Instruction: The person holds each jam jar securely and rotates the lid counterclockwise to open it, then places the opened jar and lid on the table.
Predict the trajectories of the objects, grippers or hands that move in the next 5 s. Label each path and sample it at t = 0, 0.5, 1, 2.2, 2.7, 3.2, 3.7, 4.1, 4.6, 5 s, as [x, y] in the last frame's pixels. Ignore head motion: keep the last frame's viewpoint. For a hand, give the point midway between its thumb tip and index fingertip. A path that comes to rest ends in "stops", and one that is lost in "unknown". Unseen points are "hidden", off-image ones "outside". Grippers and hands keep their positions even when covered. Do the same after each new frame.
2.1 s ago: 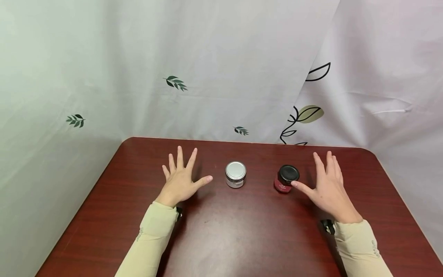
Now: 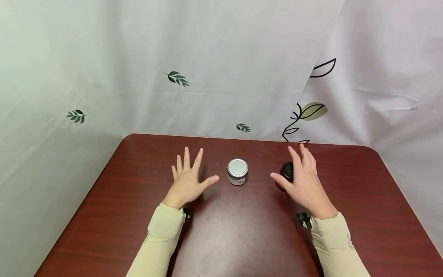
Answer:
right hand: [280, 161] [271, 162] [260, 165] [245, 165] [239, 167] [235, 167] stops

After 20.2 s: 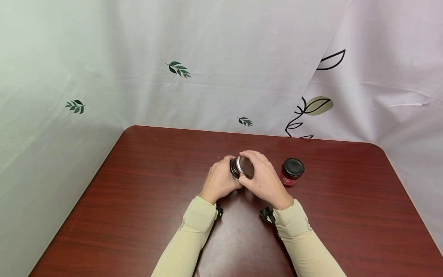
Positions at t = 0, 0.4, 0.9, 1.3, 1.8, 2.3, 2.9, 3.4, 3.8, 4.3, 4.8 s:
glass jar of dark jam: [235, 169] [234, 169] [234, 168] [233, 167] [232, 165] [230, 163] [228, 162] [227, 162] stops
left hand: [236, 170] [235, 170] [234, 169] [233, 168] [230, 166] [227, 164] [226, 164] stops
right hand: [239, 165] [240, 164] [243, 163] [244, 162] [245, 160] [246, 159] [245, 159] [246, 160] stops

